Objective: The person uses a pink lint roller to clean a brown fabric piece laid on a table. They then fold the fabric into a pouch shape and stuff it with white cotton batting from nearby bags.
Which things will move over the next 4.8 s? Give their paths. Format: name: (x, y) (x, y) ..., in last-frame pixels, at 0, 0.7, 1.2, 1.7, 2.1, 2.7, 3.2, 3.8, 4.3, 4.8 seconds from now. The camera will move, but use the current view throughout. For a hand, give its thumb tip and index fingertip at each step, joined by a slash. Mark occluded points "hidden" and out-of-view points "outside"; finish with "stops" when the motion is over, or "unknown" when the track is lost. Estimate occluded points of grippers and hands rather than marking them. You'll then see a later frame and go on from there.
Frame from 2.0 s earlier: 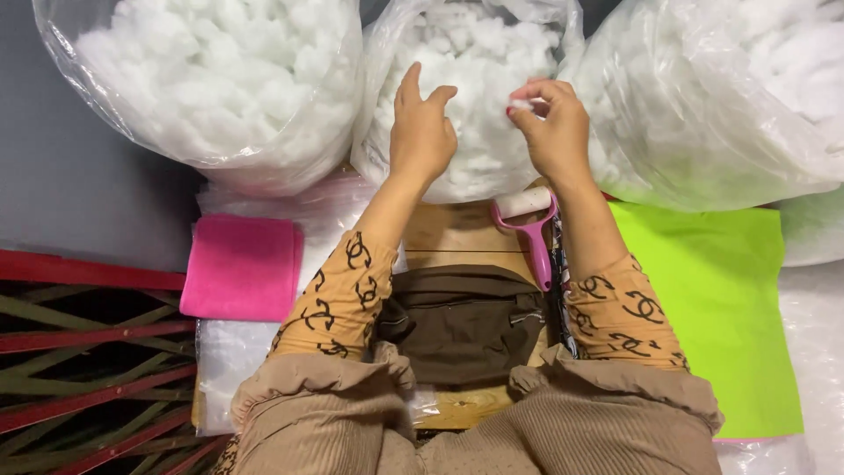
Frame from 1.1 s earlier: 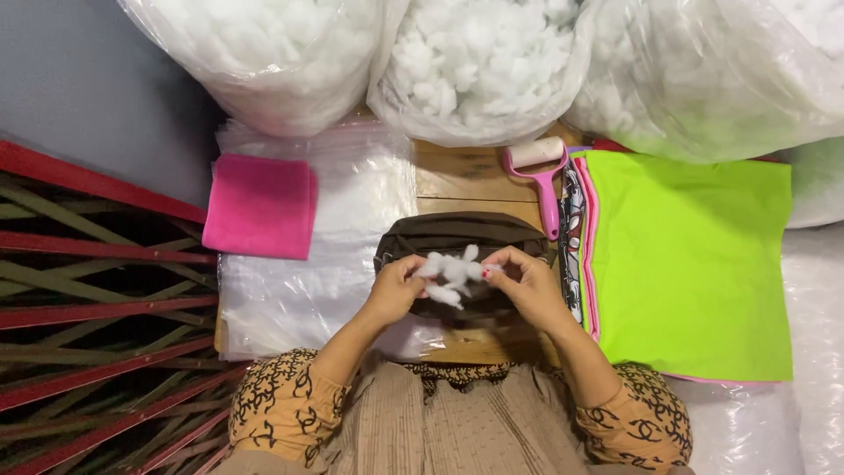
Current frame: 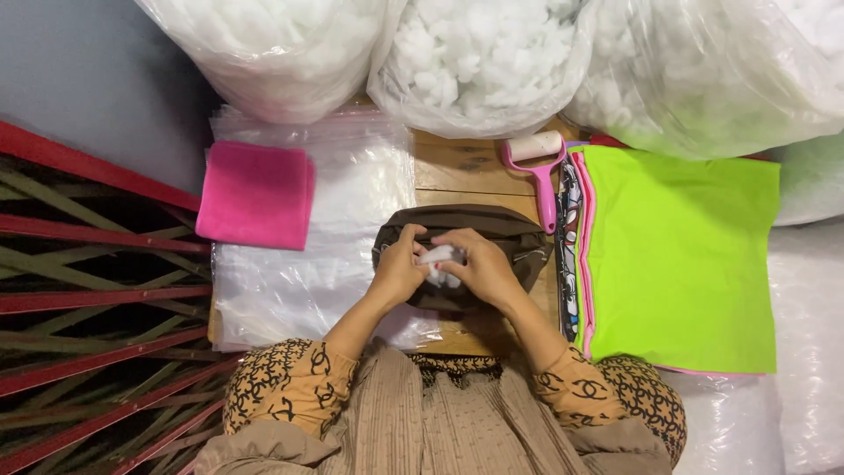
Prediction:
white cotton batting clump: (442, 264) (451, 263) (451, 263) (451, 263) (451, 263) (458, 259) (462, 254) (445, 258) (440, 256) (451, 267)
left hand: (428, 270)/(422, 233) (457, 139)/(458, 106) (465, 24)/(466, 28) (502, 72)/(512, 14) (465, 50)/(463, 42) (449, 262)/(452, 252) (427, 257)/(432, 241) (438, 258)/(442, 239) (413, 243)/(418, 232) (450, 264)/(448, 249)
right hand: (436, 266)/(436, 242) (514, 120)/(515, 89) (529, 28)/(533, 16) (533, 50)/(537, 37) (588, 34)/(585, 20) (481, 263)/(475, 246) (510, 259)/(507, 243) (516, 239)/(513, 224) (521, 240)/(519, 231) (463, 256)/(458, 244)

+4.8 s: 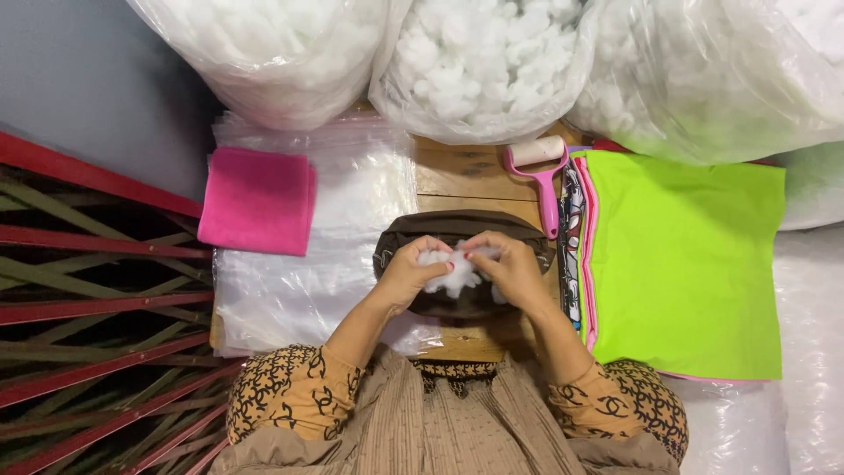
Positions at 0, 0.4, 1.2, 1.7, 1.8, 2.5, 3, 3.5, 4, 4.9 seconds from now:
left hand: (452, 268)/(450, 252) (437, 245)/(433, 244) (436, 269)/(441, 246) (468, 282)/(456, 249) (462, 269)/(456, 253) (434, 271)/(434, 263) (417, 261)/(420, 256) (458, 294)/(454, 263) (463, 129)/(459, 89) (487, 213)/(485, 189)
right hand: (465, 259)/(461, 247) (511, 251)/(510, 241) (495, 251)/(495, 231) (466, 279)/(460, 262) (466, 278)/(461, 258) (477, 280)/(472, 249) (490, 260)/(485, 247) (478, 283)/(465, 253) (496, 111)/(499, 73) (506, 198)/(509, 193)

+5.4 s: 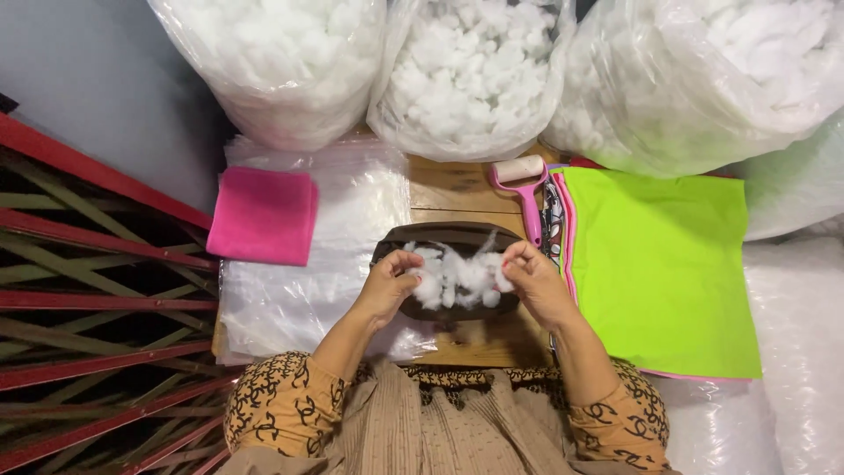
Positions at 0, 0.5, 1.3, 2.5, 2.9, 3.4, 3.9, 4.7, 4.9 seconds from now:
white cotton batting clump: (458, 276) (452, 283) (458, 276) (437, 268) (454, 277) (473, 274) (476, 267) (459, 266) (459, 266)
left hand: (419, 280)/(420, 262) (426, 287)/(435, 270) (457, 292)/(457, 255) (429, 274)/(421, 246) (435, 275)/(442, 266) (446, 282)/(455, 261) (485, 265)/(476, 247) (450, 189)/(443, 158) (470, 101)/(467, 68)
right hand: (502, 263)/(505, 255) (477, 267)/(466, 250) (464, 286)/(465, 276) (439, 272)/(439, 247) (455, 274)/(456, 271) (498, 285)/(501, 263) (512, 255)/(503, 236) (479, 184)/(482, 156) (492, 91)/(497, 53)

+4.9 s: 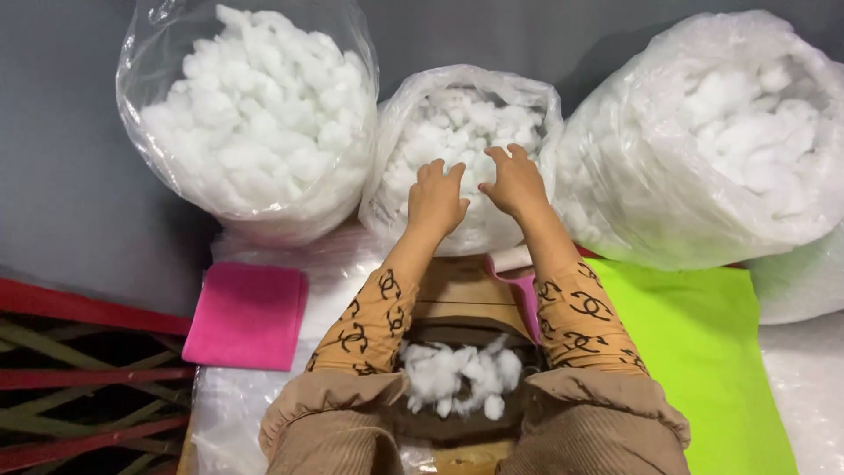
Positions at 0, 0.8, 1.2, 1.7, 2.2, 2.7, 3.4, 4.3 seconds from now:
left hand: (462, 202)/(458, 171) (463, 229)/(467, 207) (486, 247)/(486, 237) (441, 412)/(453, 380) (478, 386)/(472, 357) (454, 387)/(460, 371) (436, 235)/(429, 209) (416, 160)/(413, 155)
right hand: (484, 189)/(487, 154) (484, 222)/(483, 196) (503, 253)/(498, 233) (485, 392)/(469, 362) (492, 373)/(494, 365) (470, 395)/(466, 376) (471, 218)/(479, 197) (548, 171)/(553, 158)

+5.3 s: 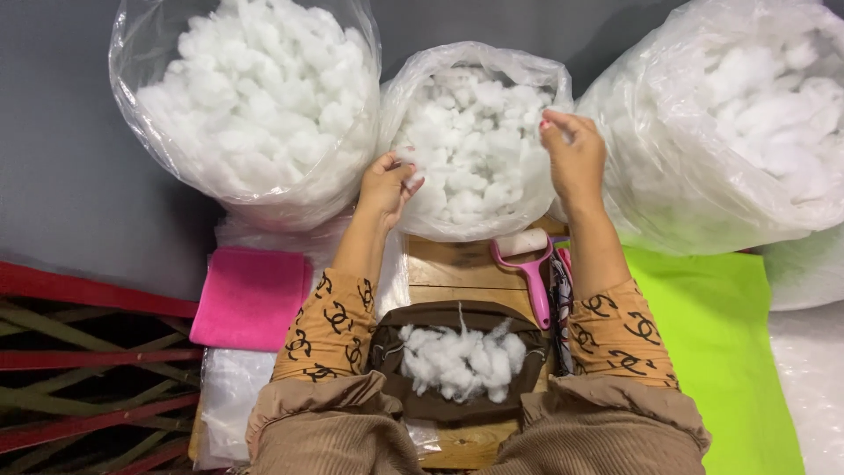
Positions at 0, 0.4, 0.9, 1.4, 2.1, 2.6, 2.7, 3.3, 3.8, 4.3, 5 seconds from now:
left hand: (414, 168)/(411, 154) (464, 320)/(459, 301) (431, 366)/(429, 361) (440, 377)/(449, 355) (447, 367)/(447, 345) (443, 270)/(442, 246) (439, 237)/(436, 212) (459, 166)/(460, 141) (446, 302)/(448, 289) (450, 364)/(451, 338) (435, 345)/(438, 330)
right hand: (538, 127)/(545, 115) (492, 324)/(492, 294) (503, 362)/(503, 354) (492, 373)/(484, 342) (457, 380)/(454, 347) (481, 273)/(480, 246) (482, 229)/(481, 203) (515, 136)/(515, 129) (486, 322)/(473, 298) (484, 354)/(484, 336) (521, 344)/(518, 330)

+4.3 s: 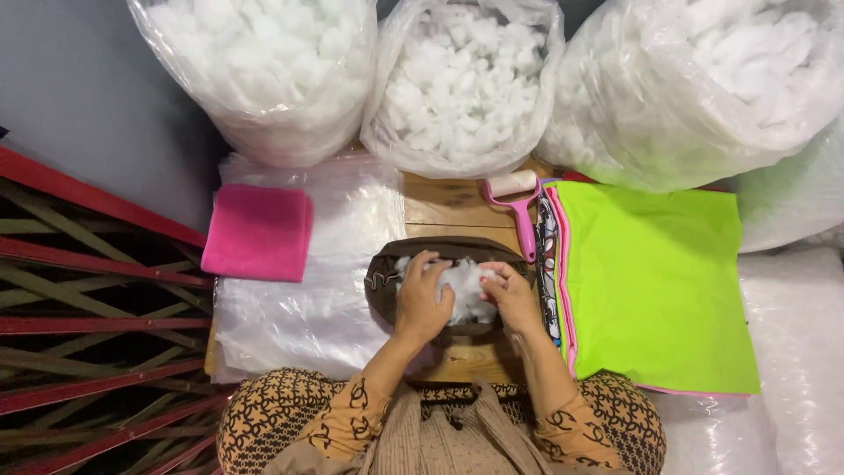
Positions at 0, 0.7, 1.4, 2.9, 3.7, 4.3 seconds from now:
left hand: (448, 287)/(449, 265) (434, 273)/(437, 260) (456, 285)/(449, 259) (477, 222)/(466, 192) (448, 306)/(447, 262) (426, 279)/(420, 264)
right hand: (480, 283)/(480, 268) (513, 271)/(512, 258) (478, 284)/(468, 268) (473, 221)/(466, 189) (471, 295)/(462, 264) (498, 281)/(498, 268)

